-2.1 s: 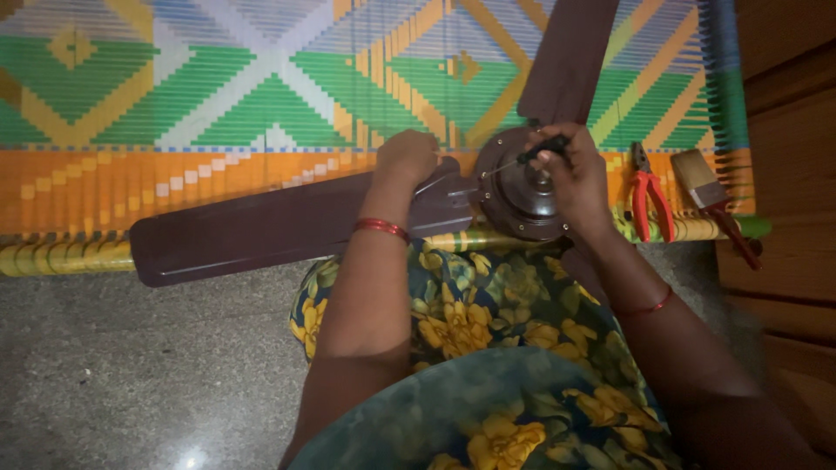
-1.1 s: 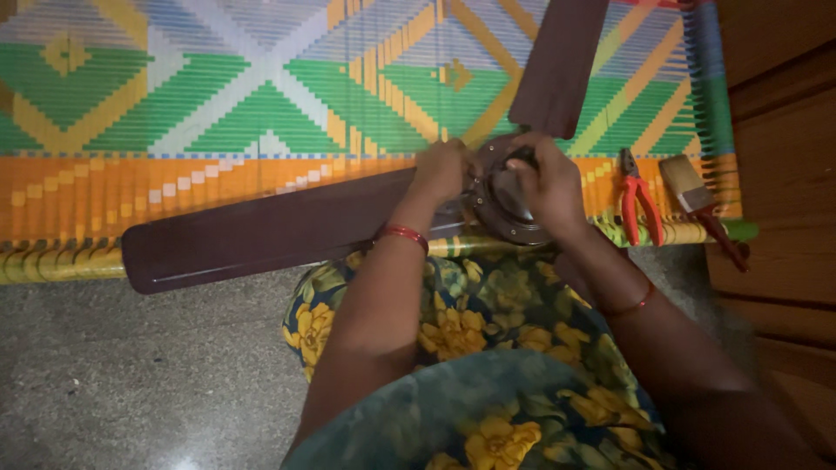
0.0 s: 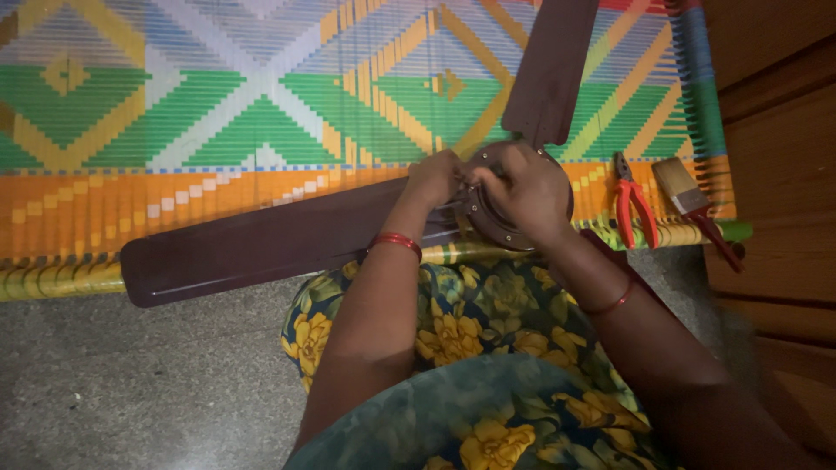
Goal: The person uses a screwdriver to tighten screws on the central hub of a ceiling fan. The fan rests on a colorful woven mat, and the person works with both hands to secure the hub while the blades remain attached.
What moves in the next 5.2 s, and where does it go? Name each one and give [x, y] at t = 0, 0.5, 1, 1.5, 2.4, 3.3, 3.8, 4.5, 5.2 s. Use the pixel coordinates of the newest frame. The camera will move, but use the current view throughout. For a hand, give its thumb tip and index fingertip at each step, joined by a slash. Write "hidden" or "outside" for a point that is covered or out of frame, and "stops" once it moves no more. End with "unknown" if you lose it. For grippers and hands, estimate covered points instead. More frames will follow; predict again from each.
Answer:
left hand: [468, 180]/[468, 181] [469, 181]/[471, 182] [466, 185]/[473, 186] [471, 187]/[464, 185] [467, 188]/[474, 186] [493, 174]/[497, 153] [495, 183]/[506, 155] [497, 173]/[507, 157] [496, 175]/[504, 163]
right hand: [473, 173]/[502, 162] [481, 165]/[502, 155] [492, 172]/[503, 165] [485, 175]/[490, 156] [499, 176]/[494, 141] [476, 166]/[500, 147] [488, 165]/[501, 154] [489, 164]/[497, 152] [491, 172]/[499, 158]

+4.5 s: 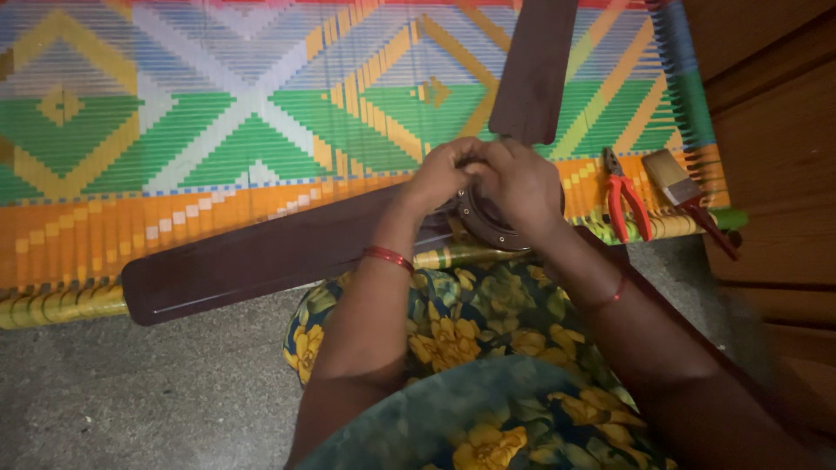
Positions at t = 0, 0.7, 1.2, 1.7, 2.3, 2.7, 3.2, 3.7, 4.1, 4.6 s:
right hand: [476, 165]/[483, 152] [479, 173]/[486, 158] [483, 156]/[492, 151] [476, 169]/[488, 152] [489, 158]/[496, 154] [488, 173]/[492, 150] [485, 157]/[505, 149] [490, 152]/[507, 156] [489, 166]/[494, 154] [490, 179]/[487, 158]

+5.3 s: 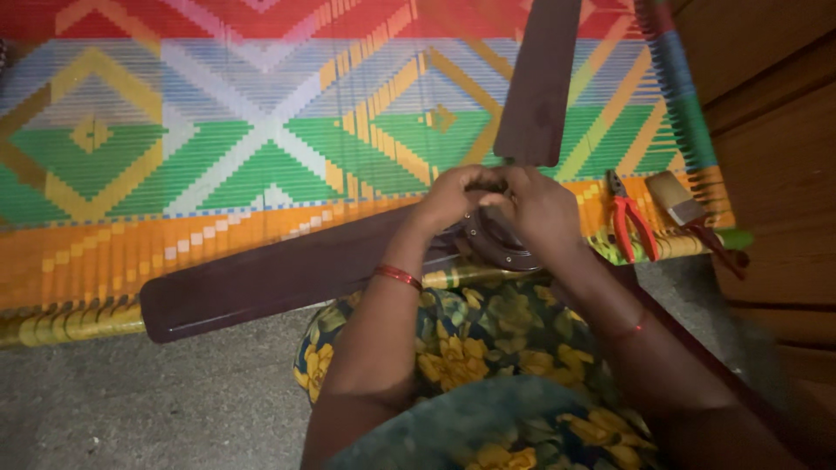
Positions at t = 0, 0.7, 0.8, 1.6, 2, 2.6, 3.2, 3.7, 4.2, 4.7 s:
black-handled screwdriver: [486, 185] [485, 182] [480, 189] [477, 189] [476, 187] [484, 193] [480, 183] [477, 174] [470, 183] [466, 189]
left hand: [489, 197]/[501, 182] [486, 197]/[493, 184] [488, 198]/[496, 184] [489, 196]/[493, 186] [489, 197]/[494, 186] [495, 188]/[500, 184] [489, 194]/[488, 182] [484, 181]/[483, 156] [465, 165]/[472, 164] [456, 166]/[462, 185]
right hand: [484, 197]/[499, 177] [491, 194]/[494, 172] [492, 201]/[487, 172] [492, 208]/[484, 179] [492, 198]/[484, 178] [491, 192]/[495, 180] [495, 221]/[507, 182] [548, 271]/[559, 249] [524, 276]/[553, 242] [522, 274]/[552, 242]

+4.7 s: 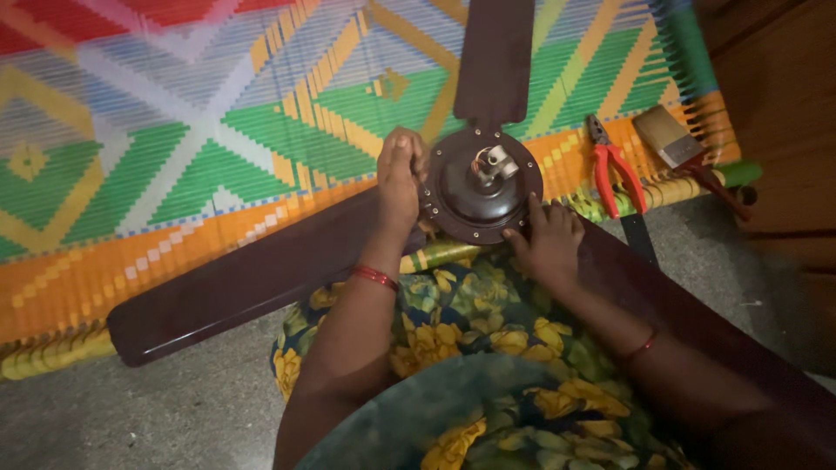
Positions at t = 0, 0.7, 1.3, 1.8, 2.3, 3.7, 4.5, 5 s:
black-handled screwdriver: [417, 159] [413, 144] [403, 149] [402, 151] [406, 155] [410, 151] [415, 157] [409, 163]
left hand: [401, 136]/[413, 155] [427, 137]/[429, 129] [383, 128]/[399, 123] [385, 130]/[400, 124] [395, 132]/[402, 124] [421, 140]/[416, 138] [406, 136]/[423, 138] [400, 145]/[413, 157]

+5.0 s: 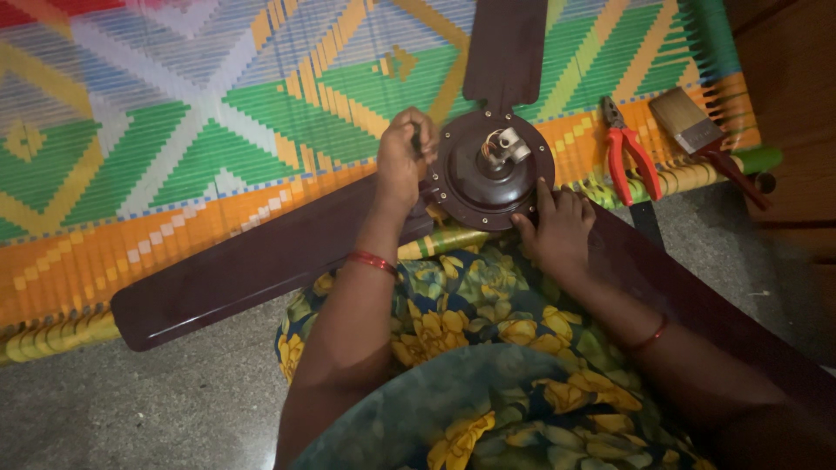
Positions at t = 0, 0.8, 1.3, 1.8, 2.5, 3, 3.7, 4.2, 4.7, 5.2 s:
black-handled screwdriver: [417, 144] [416, 137] [416, 126] [420, 131] [429, 135] [426, 134] [423, 134] [419, 134] [417, 136] [398, 137]
left hand: [407, 125]/[420, 138] [401, 110]/[418, 134] [441, 120]/[425, 110] [440, 123]/[430, 113] [434, 124]/[446, 118] [416, 108]/[431, 111] [423, 113]/[430, 98] [411, 118]/[417, 109] [408, 114]/[422, 122] [380, 110]/[397, 125]

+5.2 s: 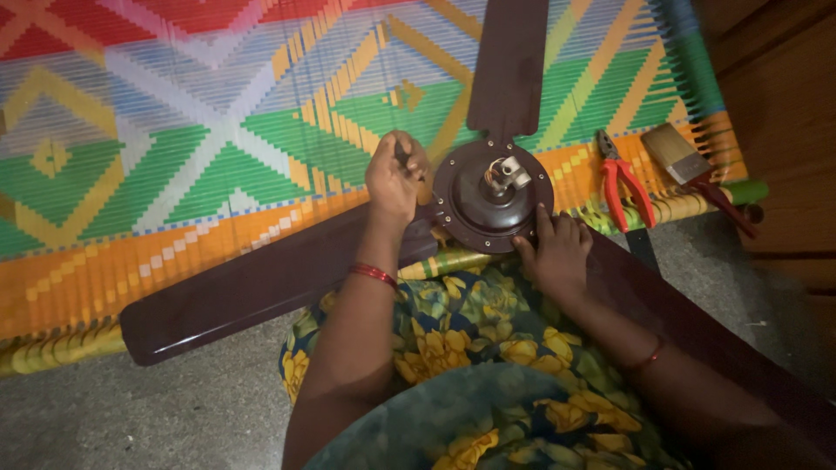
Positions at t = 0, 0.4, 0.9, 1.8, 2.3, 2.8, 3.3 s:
black-handled screwdriver: [405, 162] [417, 168] [416, 152] [430, 163] [415, 152] [422, 162] [439, 162]
left hand: [389, 137]/[405, 152] [401, 134]/[416, 159] [434, 139]/[424, 138] [420, 138]/[438, 158] [431, 139]/[429, 140] [441, 154]/[417, 138] [437, 159]/[446, 143]

